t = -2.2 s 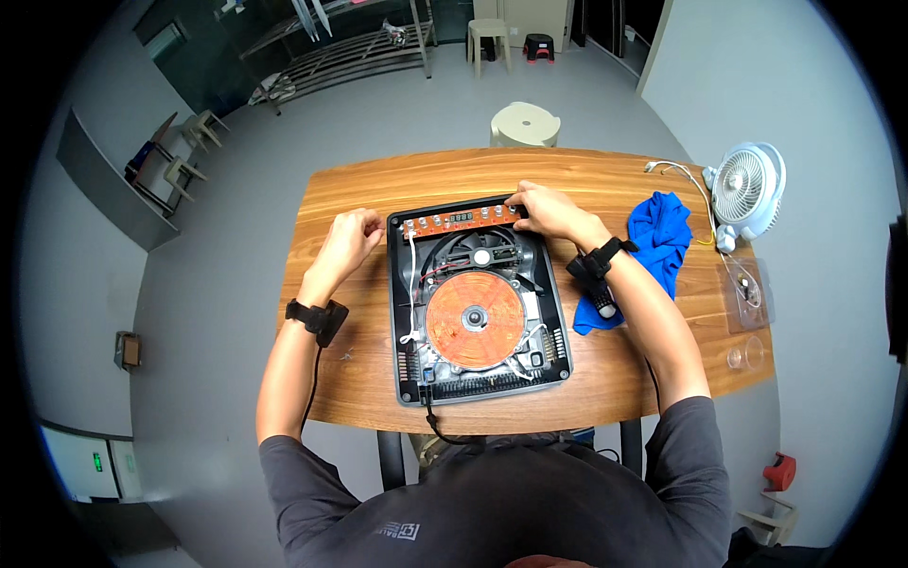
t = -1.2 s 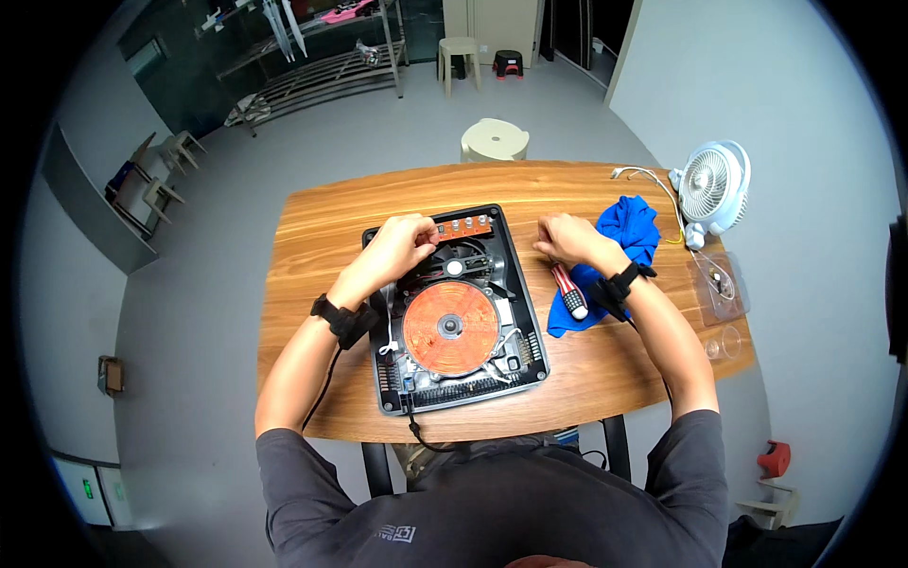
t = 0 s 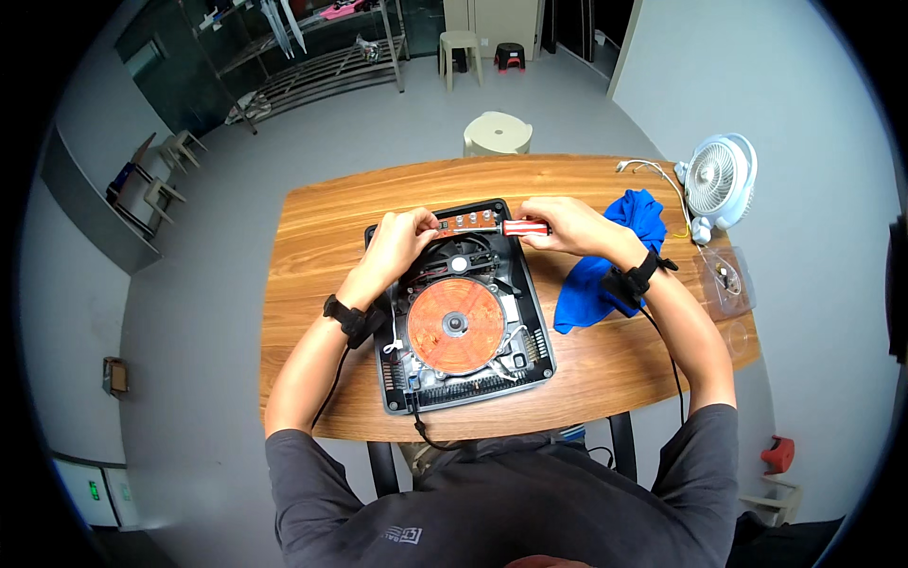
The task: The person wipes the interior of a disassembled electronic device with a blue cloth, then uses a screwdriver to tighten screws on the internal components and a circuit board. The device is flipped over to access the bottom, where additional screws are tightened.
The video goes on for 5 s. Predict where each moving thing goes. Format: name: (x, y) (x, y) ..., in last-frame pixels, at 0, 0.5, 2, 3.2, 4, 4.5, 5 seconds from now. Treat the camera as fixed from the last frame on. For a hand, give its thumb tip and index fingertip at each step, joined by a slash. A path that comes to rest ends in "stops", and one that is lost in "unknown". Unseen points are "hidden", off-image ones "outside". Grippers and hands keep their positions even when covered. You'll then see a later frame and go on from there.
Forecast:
screwdriver with red and white striped handle: (511, 227) (505, 231) (522, 234) (545, 195) (509, 192) (499, 193) (488, 185)
right hand: (529, 240)/(521, 220) (519, 244)/(511, 225) (524, 249)/(520, 231) (561, 199)/(556, 184) (534, 195)/(527, 183) (520, 199)/(518, 182) (494, 181)/(501, 164)

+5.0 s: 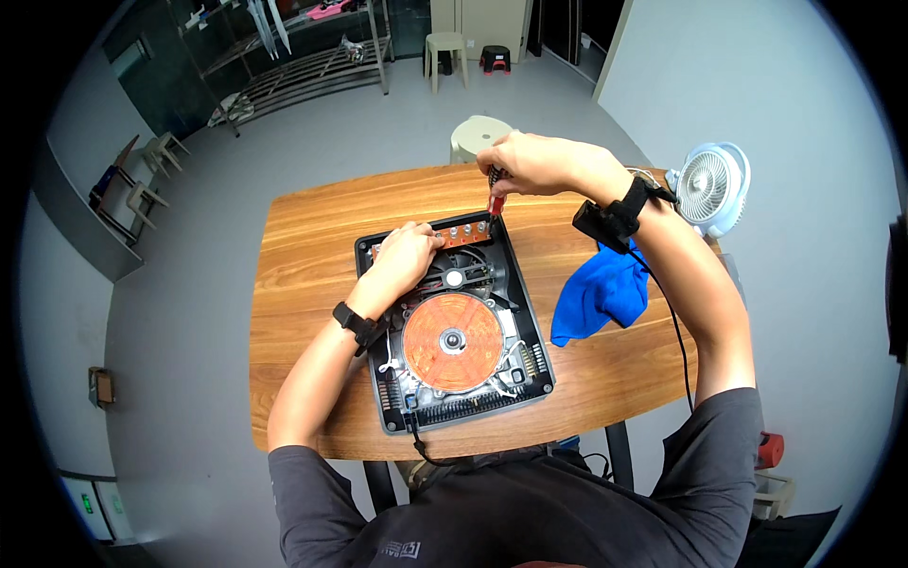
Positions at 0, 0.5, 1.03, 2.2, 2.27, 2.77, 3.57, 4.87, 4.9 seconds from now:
right hand: (492, 193)/(498, 176) (491, 177)/(507, 162) (480, 179)/(490, 163) (488, 173)/(509, 157) (488, 175)/(505, 157) (485, 174)/(502, 161) (485, 181)/(500, 161) (490, 189)/(504, 169) (490, 190)/(502, 170)

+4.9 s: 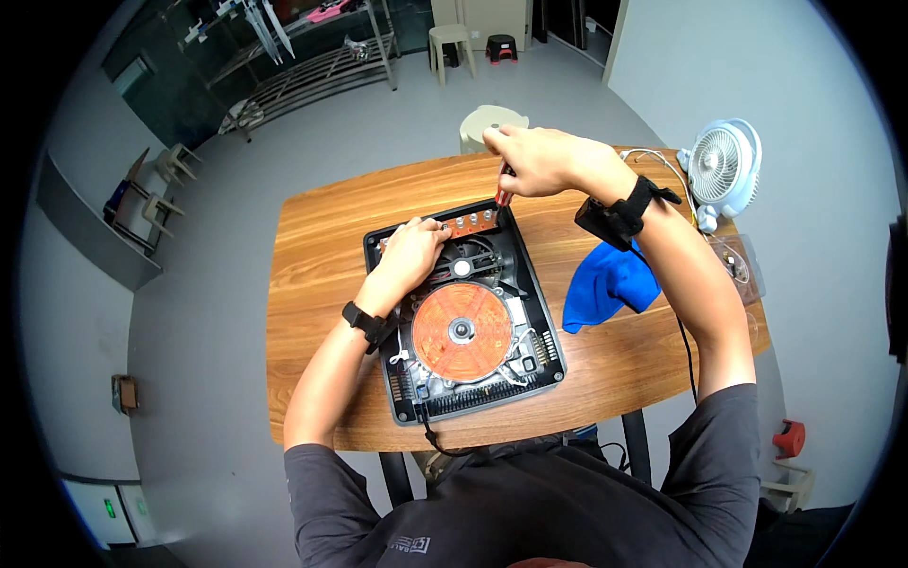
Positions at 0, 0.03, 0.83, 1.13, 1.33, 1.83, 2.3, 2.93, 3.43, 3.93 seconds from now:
screwdriver with red and white striped handle: (504, 195) (504, 194) (502, 197) (503, 199) (502, 200) (500, 199) (501, 199) (500, 201) (505, 192) (460, 187)
left hand: (443, 242)/(446, 235) (443, 243)/(446, 235) (441, 246)/(447, 233) (439, 250)/(447, 232) (438, 247)/(445, 229) (350, 257)/(351, 249) (358, 260)/(358, 254) (351, 252)/(350, 249) (391, 231)/(390, 224) (405, 228)/(404, 223)
right hand: (493, 176)/(507, 156) (493, 177)/(505, 157) (492, 181)/(501, 162) (496, 186)/(507, 164) (500, 189)/(509, 168) (489, 187)/(506, 168) (498, 188)/(510, 170) (492, 190)/(503, 173) (494, 173)/(510, 159) (480, 172)/(484, 153)

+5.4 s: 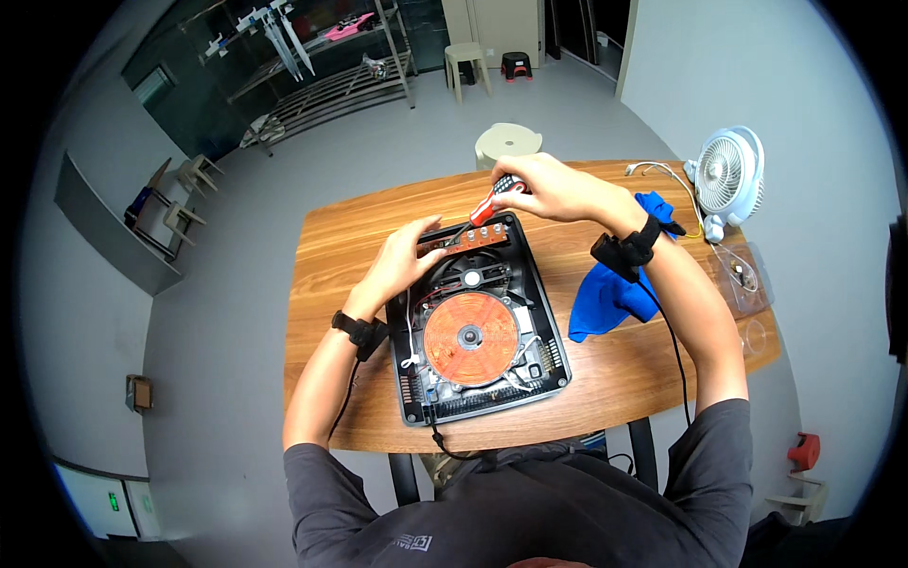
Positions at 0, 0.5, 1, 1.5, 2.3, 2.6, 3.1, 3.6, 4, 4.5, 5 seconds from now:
screwdriver with red and white striped handle: (481, 214) (518, 194) (515, 198) (508, 199) (500, 194) (498, 193) (500, 192) (497, 194) (502, 193) stops
left hand: (442, 251)/(441, 228) (456, 271)/(466, 252) stops
right hand: (497, 201)/(500, 182) (520, 181)/(532, 167) (512, 187)/(521, 171) (501, 189)/(510, 173) (486, 171)/(494, 159) (478, 168)/(484, 161) (486, 169)/(513, 176) (477, 168)/(479, 160) (493, 170)/(494, 157) (492, 163)/(504, 162) (494, 165)/(498, 152)

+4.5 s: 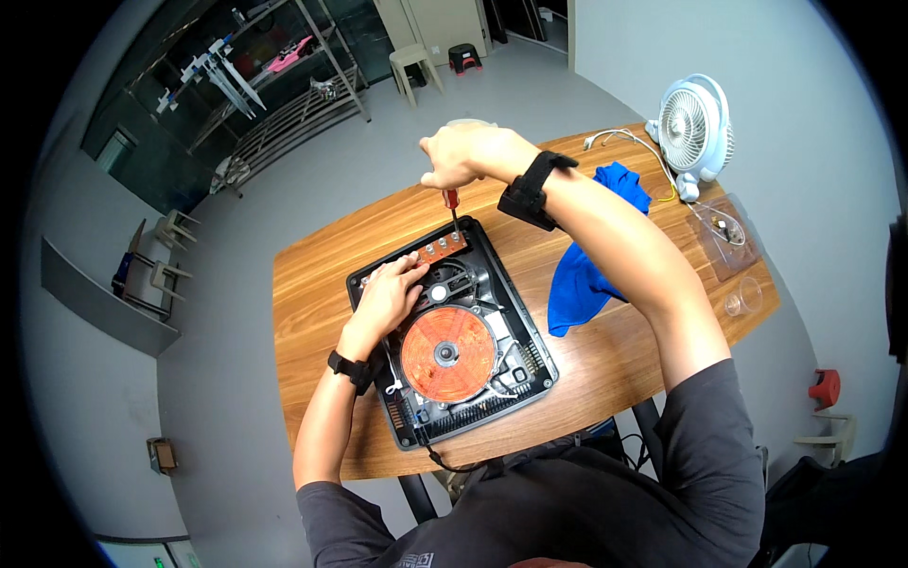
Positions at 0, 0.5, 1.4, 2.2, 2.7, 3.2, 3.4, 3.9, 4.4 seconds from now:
screwdriver with red and white striped handle: (451, 199) (456, 199) (453, 201) (454, 205) (455, 208) (448, 205) (450, 205) (451, 202) (431, 194)
right hand: (431, 173)/(445, 168) (435, 173)/(438, 159) (429, 180)/(437, 165) (436, 180)/(438, 167) (439, 189)/(446, 176) (429, 191)/(437, 179) (434, 191)/(441, 176) (431, 190)/(451, 179) (418, 179)/(441, 165)

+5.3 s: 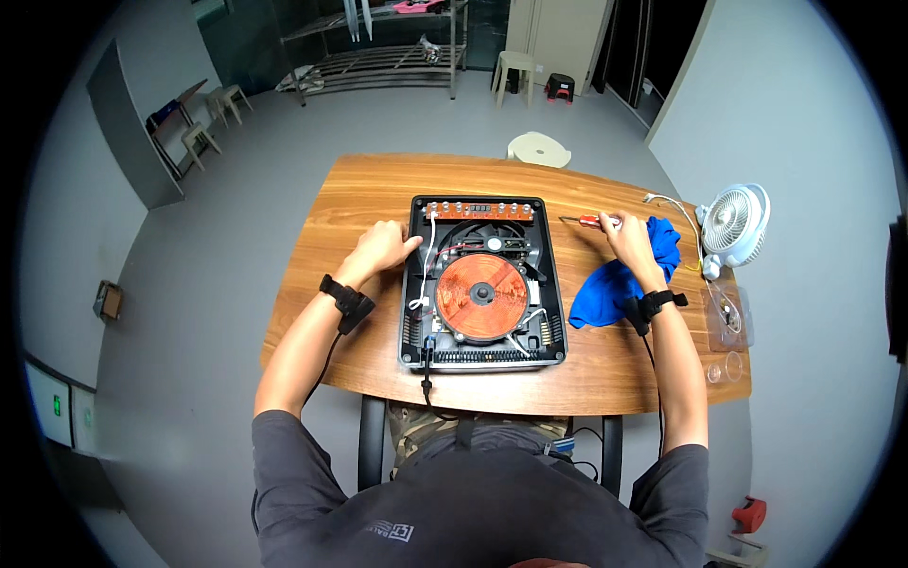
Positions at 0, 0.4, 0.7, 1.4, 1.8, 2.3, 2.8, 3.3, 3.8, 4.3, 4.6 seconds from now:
screwdriver with red and white striped handle: (592, 222) (581, 244) (581, 247) (570, 248) stops
left hand: (417, 238)/(399, 245) (410, 255)/(397, 251) (421, 292)/(418, 282) (426, 299)/(424, 299) (428, 296)/(421, 302) (432, 296)/(424, 299) (428, 292)/(422, 295) (432, 294)/(424, 290) (410, 278)/(391, 269) (407, 274)/(401, 267) (405, 271)/(402, 264)
right hand: (601, 214)/(611, 220) (580, 258)/(596, 253) (576, 262)/(594, 255) (506, 309)/(503, 268) (509, 311)/(506, 267) (511, 313)/(505, 271) (510, 316)/(506, 274) (522, 299)/(518, 272) (549, 272)/(564, 280) stops

